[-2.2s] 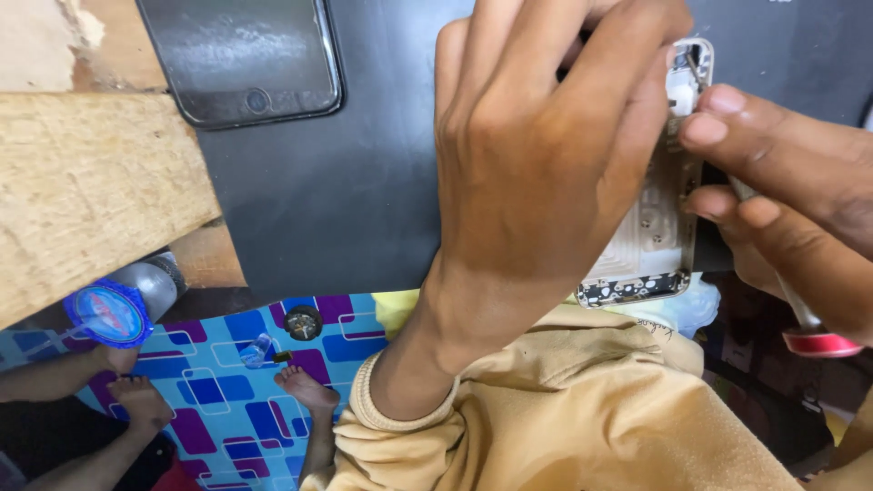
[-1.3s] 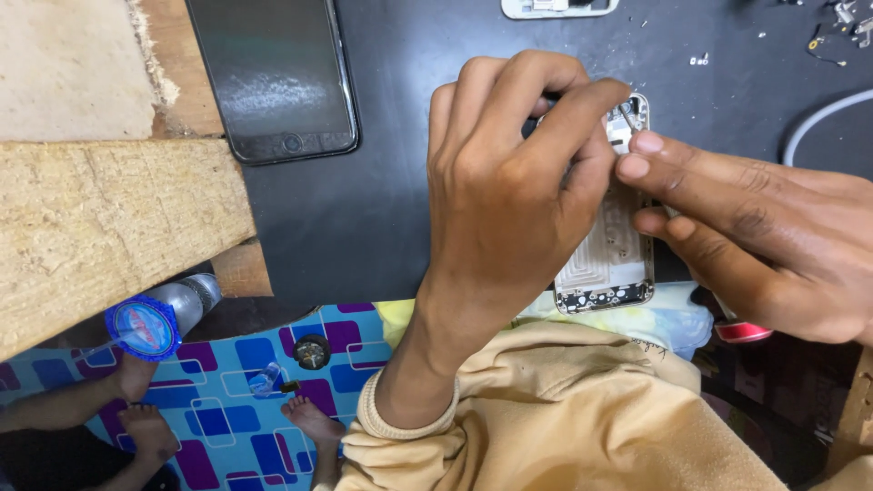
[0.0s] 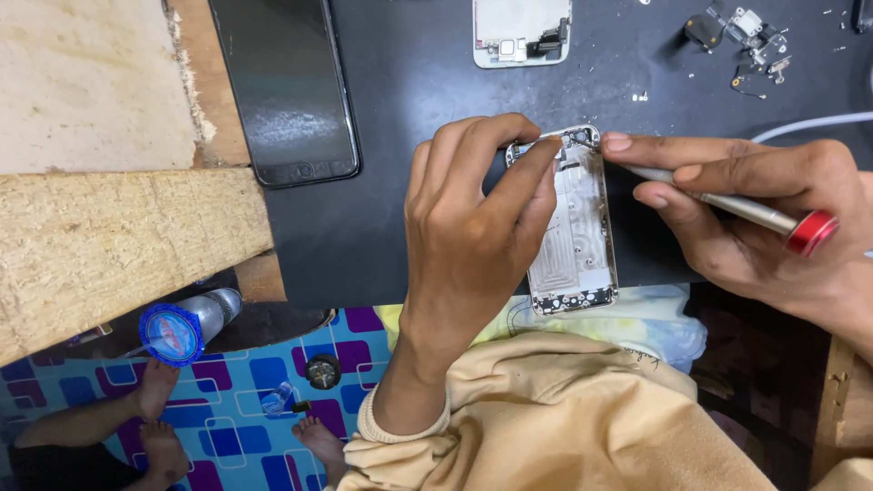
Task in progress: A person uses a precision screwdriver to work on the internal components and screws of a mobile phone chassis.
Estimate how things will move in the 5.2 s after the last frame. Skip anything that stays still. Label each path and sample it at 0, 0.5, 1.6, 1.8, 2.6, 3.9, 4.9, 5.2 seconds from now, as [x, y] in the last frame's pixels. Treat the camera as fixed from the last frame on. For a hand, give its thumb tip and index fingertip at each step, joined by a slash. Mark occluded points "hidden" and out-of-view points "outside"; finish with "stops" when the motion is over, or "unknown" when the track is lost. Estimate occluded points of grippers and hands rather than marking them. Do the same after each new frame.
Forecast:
silver precision screwdriver with red cap: [707, 192] [702, 195] [676, 227] [654, 239] [659, 157] [641, 153] [656, 236] [643, 231]
left hand: [549, 166]/[557, 141] [548, 152]/[552, 146] [551, 138]/[548, 138] [552, 139]/[551, 139] [560, 151]/[558, 144] [564, 168]/[556, 159] [549, 142]/[550, 153] [553, 146]/[549, 155]
right hand: [646, 203]/[668, 203] [643, 206]/[663, 201] [632, 234]/[646, 208] [630, 238]/[627, 222] [616, 163]/[612, 148] [618, 176]/[606, 149] [635, 240]/[633, 237] [635, 243]/[611, 224]

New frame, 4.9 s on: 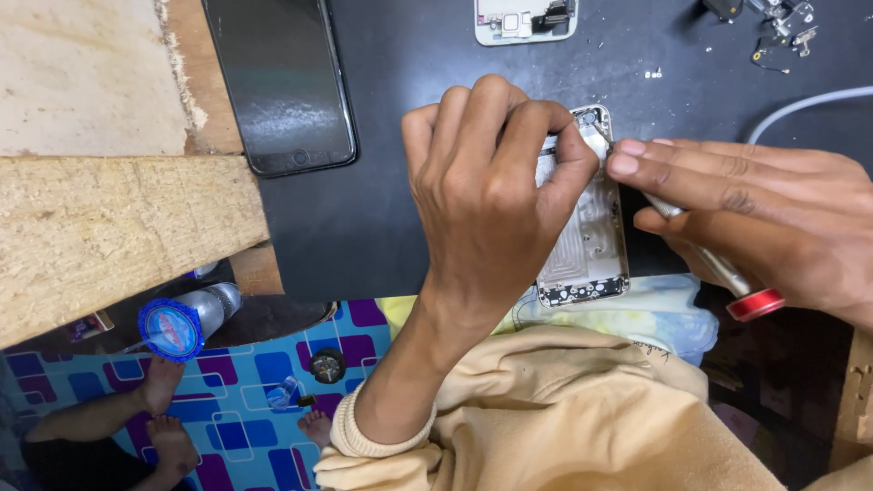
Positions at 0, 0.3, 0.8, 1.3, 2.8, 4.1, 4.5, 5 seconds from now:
silver precision screwdriver with red cap: [677, 218] [662, 213] [651, 214] stops
open silver phone chassis: [576, 210] [577, 211] [577, 210] [577, 208] [582, 206] [602, 195] stops
left hand: [563, 117]/[565, 128] [568, 121]/[565, 130] [568, 123]/[566, 132] [572, 124]/[567, 129] [580, 127]/[579, 123] [586, 131]/[580, 125] [588, 128]/[583, 122] [585, 123]/[584, 114]
right hand: [653, 222]/[652, 220] [653, 226]/[628, 206] [651, 231]/[653, 236] [642, 207]/[655, 235] [657, 198]/[628, 185] [658, 200]/[652, 217] [663, 200]/[641, 197] [661, 200]/[649, 209]

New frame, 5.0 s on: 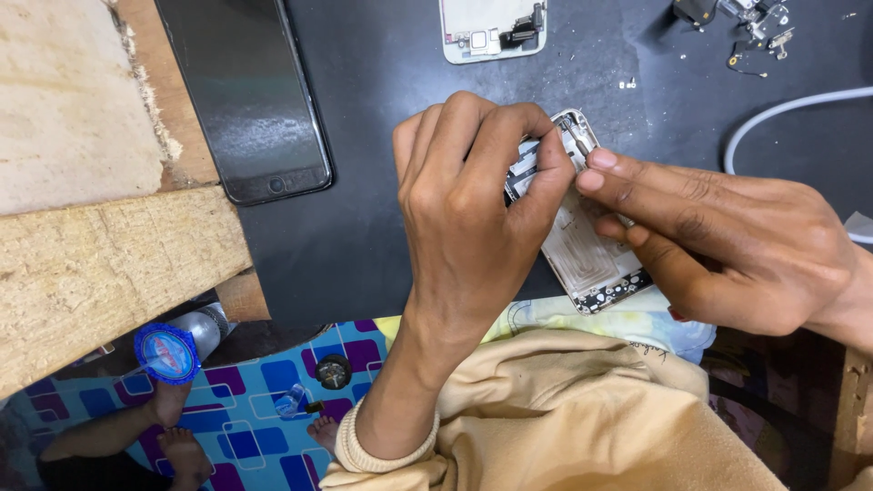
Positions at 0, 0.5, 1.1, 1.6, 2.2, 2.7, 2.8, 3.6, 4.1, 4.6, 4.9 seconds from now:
right hand: [639, 208]/[627, 218] [639, 212]/[615, 201] [640, 223]/[619, 194] [639, 227]/[627, 216] [638, 222]/[623, 204] [642, 228]/[638, 229] [638, 229]/[625, 209] [635, 225]/[635, 241] [641, 236]/[640, 256] [634, 248]/[645, 254] [633, 233]/[629, 242]

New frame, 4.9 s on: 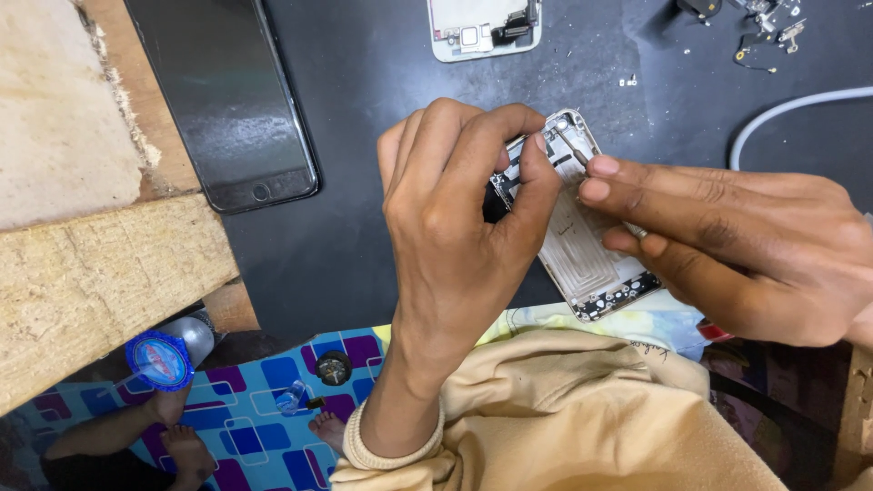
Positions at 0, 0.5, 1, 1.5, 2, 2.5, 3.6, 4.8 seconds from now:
silver precision screwdriver with red cap: [636, 230] [631, 232] [629, 232] [630, 230] [629, 230] [772, 232] [717, 166] [643, 114]
open silver phone chassis: [574, 217] [576, 214] [577, 215] [576, 216] [577, 217] [576, 220] [564, 235] [564, 235]
left hand: [547, 149]/[543, 124] [540, 154]/[539, 123] [547, 151]/[538, 123] [543, 150]/[539, 125] [545, 149]/[545, 123] [543, 152]/[539, 129] [546, 211]/[550, 178] [509, 158]/[497, 116]
right hand: [639, 234]/[634, 245] [639, 240]/[613, 207] [645, 233]/[616, 209] [640, 230]/[630, 236] [643, 229]/[616, 203] [739, 254]/[771, 239] [596, 192]/[594, 165] [598, 143]/[596, 119]

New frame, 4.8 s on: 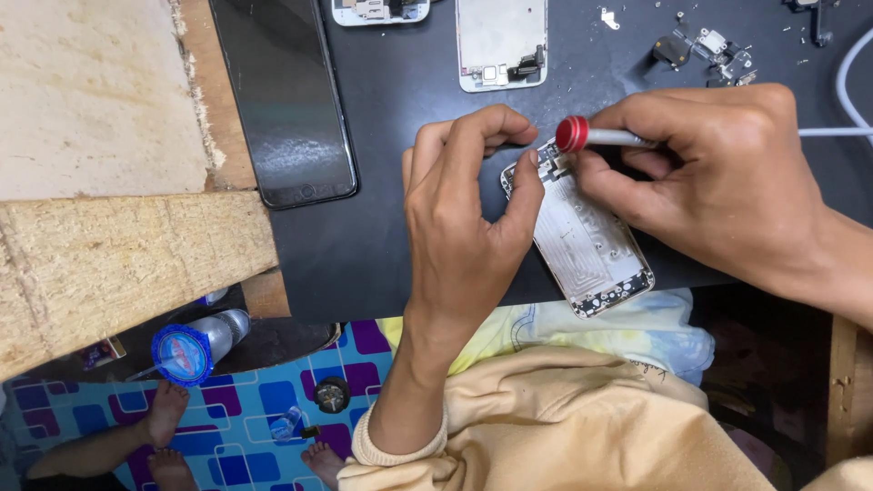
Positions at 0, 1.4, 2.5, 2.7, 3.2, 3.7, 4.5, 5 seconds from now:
silver precision screwdriver with red cap: [632, 138] [720, 99] [711, 114] [708, 113] [706, 122] [703, 119] [695, 129] [706, 126]
left hand: [533, 163]/[529, 127] [549, 154]/[548, 117] stops
right hand: [598, 161]/[596, 141] [658, 118]/[713, 86] [650, 121]/[699, 106] [644, 123]/[714, 95] [642, 126]/[706, 105] [641, 127]/[713, 103] [633, 135]/[701, 109] [646, 130]/[712, 105]

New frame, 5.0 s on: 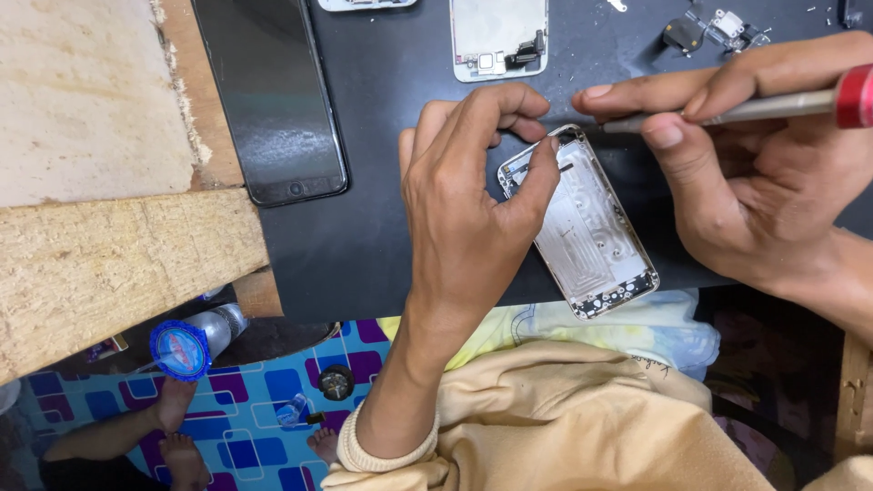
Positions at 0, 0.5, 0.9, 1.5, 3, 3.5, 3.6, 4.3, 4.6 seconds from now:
silver precision screwdriver with red cap: [720, 115] [724, 117] [708, 122] [700, 139] [559, 139] [558, 144] [559, 143] [572, 123] [552, 135]
open silver phone chassis: [578, 222] [578, 223] [578, 224] [580, 225] [559, 231] stops
left hand: [546, 148]/[546, 107] [547, 149]/[546, 110] [546, 148]/[547, 111] [547, 150]/[549, 117] [524, 173]/[511, 117] [522, 170]/[513, 121] [518, 168]/[512, 121] [516, 159]/[514, 124] [519, 156]/[513, 134]
right hand: [654, 119]/[727, 91] [652, 122]/[698, 119] [644, 127]/[722, 98] [621, 147]/[669, 170] [592, 136]/[613, 114] [589, 142]/[609, 111] [589, 135]/[616, 110] [606, 140]/[579, 115] [586, 143]/[604, 116]

